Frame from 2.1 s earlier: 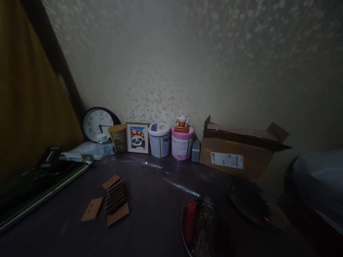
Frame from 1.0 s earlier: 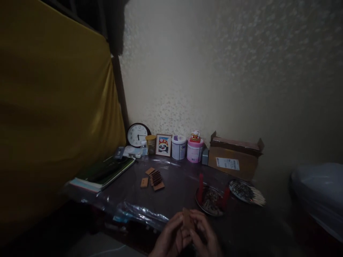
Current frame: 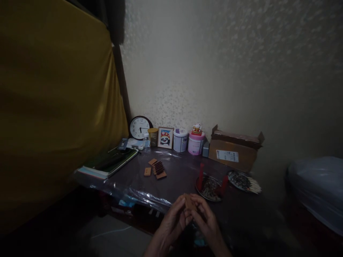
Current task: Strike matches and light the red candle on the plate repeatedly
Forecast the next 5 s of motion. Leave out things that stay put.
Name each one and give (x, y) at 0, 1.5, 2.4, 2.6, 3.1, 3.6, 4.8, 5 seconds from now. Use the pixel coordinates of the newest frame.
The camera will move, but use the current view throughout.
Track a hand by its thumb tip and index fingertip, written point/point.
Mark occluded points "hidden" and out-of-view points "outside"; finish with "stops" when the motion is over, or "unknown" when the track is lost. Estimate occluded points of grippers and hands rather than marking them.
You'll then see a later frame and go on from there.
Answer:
small brown matchbox: (190, 203) (190, 204) (194, 216) (193, 216) (191, 219) (189, 219) stops
left hand: (185, 199)/(190, 197) (187, 200)/(191, 195) (190, 209)/(198, 207) (189, 208)/(198, 208) (189, 210)/(198, 211) (188, 209)/(196, 210) stops
right hand: (192, 209)/(190, 201) (194, 209)/(193, 200) (203, 204)/(202, 209) (202, 205)/(200, 207) (201, 211)/(198, 215) (200, 214)/(197, 218) stops

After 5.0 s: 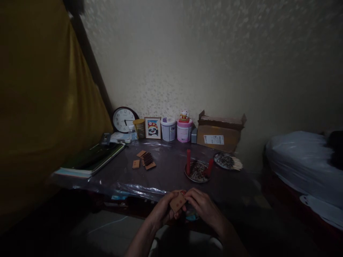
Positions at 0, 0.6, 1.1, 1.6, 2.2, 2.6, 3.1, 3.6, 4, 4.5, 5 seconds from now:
small brown matchbox: (178, 203) (178, 203) (178, 203) (178, 202) (177, 200) (174, 198) (172, 193) (173, 192) (174, 192) (175, 193) (180, 191)
wooden matchstick: hidden hidden hidden (186, 197) (187, 194) (187, 189) (183, 186) (182, 188) hidden hidden hidden
left hand: (177, 191)/(185, 192) (178, 191)/(185, 192) (178, 191)/(184, 191) (177, 190)/(184, 191) (176, 188)/(182, 188) (174, 186)/(180, 184) (170, 184)/(175, 179) (171, 183)/(174, 180) (171, 183)/(175, 182) (173, 182)/(175, 184) (177, 186)/(181, 184)
right hand: (187, 197)/(184, 201) (189, 196)/(184, 200) (190, 196)/(186, 201) (190, 196)/(187, 200) (192, 194)/(188, 196) (192, 190)/(191, 193) (185, 189)/(183, 188) (182, 193)/(183, 195) (177, 201)/(178, 202) (178, 201)/(178, 204) (186, 194)/(187, 196)

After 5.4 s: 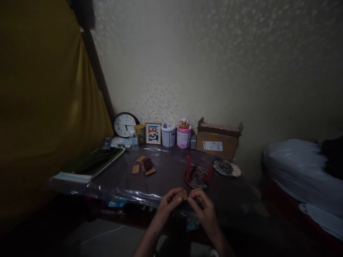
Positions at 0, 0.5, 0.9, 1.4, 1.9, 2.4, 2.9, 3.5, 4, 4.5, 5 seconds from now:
wooden matchstick: hidden (197, 187) (200, 187) (199, 187) (196, 190) (192, 190) (191, 191) stops
right hand: (190, 198)/(192, 201) (195, 192)/(197, 185) (196, 191)/(199, 188) (196, 190)/(199, 185) (199, 188)/(198, 188) (196, 191)/(194, 191) (195, 191)/(194, 192) stops

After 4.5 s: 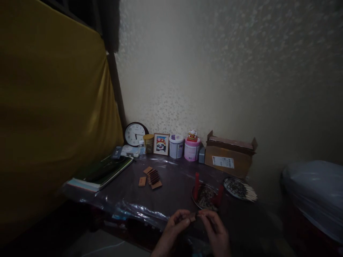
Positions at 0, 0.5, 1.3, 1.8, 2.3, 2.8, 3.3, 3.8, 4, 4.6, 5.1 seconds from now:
small brown matchbox: (192, 217) (191, 217) (191, 217) (191, 220) (189, 225) (186, 243) stops
wooden matchstick: (198, 215) (198, 215) (196, 214) (197, 217) (194, 221) (191, 240) stops
left hand: (188, 221)/(189, 215) (187, 218)/(188, 214) (186, 218)/(187, 215) (186, 220)/(188, 215) (183, 227)/(185, 223) (179, 251)/(182, 240) (178, 254)/(181, 245) (179, 253)/(181, 242) (179, 252)/(181, 242) stops
right hand: (201, 216)/(201, 216) (201, 215)/(200, 215) (201, 217)/(200, 216) (202, 218)/(201, 218) (200, 225)/(198, 224) (197, 246)/(194, 243) (199, 253)/(195, 248) stops

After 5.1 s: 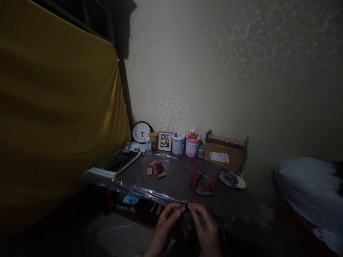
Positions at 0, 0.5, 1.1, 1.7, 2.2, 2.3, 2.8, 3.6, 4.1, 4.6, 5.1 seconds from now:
small brown matchbox: (183, 208) (183, 209) (183, 208) (184, 205) (181, 208) (182, 208) (185, 206) (170, 205) (166, 209) stops
wooden matchstick: (188, 206) (188, 207) (189, 204) (189, 203) (199, 200) (196, 201) (193, 206) (201, 192) (202, 191) (200, 191) (201, 188)
left hand: (179, 211)/(180, 208) (179, 211)/(180, 209) (180, 211)/(180, 208) (180, 208)/(181, 204) (179, 209)/(179, 207) (180, 208)/(180, 206) (181, 207)/(182, 204) (167, 207)/(167, 204) (164, 209)/(166, 206) stops
right hand: (194, 211)/(190, 209) (194, 212)/(190, 210) (196, 211)/(192, 209) (196, 210)/(192, 207) (204, 203)/(200, 202) (202, 204)/(199, 204) (197, 210)/(194, 207) (208, 195)/(205, 196) (207, 193)/(206, 195) (205, 192)/(204, 194) (205, 189)/(204, 190)

